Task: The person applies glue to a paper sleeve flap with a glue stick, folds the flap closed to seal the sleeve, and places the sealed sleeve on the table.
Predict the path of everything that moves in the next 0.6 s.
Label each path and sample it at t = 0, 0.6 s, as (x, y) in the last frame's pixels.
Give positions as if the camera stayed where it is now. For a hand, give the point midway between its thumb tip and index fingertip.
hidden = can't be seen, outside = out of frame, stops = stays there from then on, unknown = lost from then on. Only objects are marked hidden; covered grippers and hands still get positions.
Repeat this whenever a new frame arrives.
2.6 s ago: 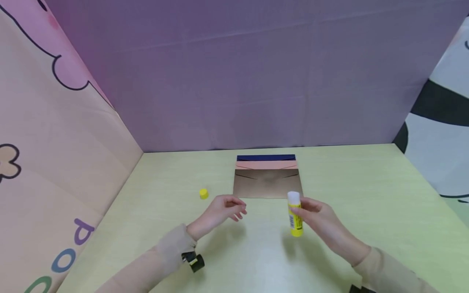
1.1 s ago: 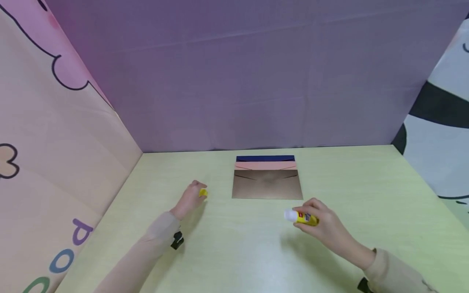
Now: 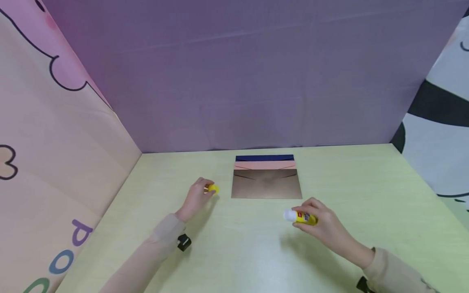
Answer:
yellow glue stick cap: (213, 188) (235, 192)
left hand: (216, 188) (234, 192)

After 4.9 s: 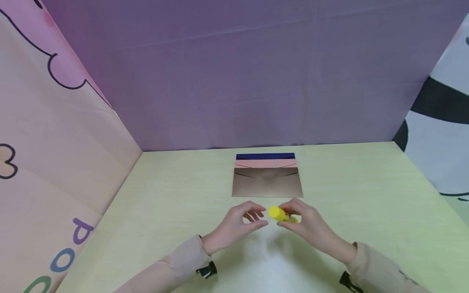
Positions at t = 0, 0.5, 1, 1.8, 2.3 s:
yellow glue stick: (284, 216) (278, 214) (275, 216) (271, 218) (270, 217)
left hand: (268, 216) (255, 217) (250, 218) stops
right hand: (279, 217) (275, 213) (273, 213) stops

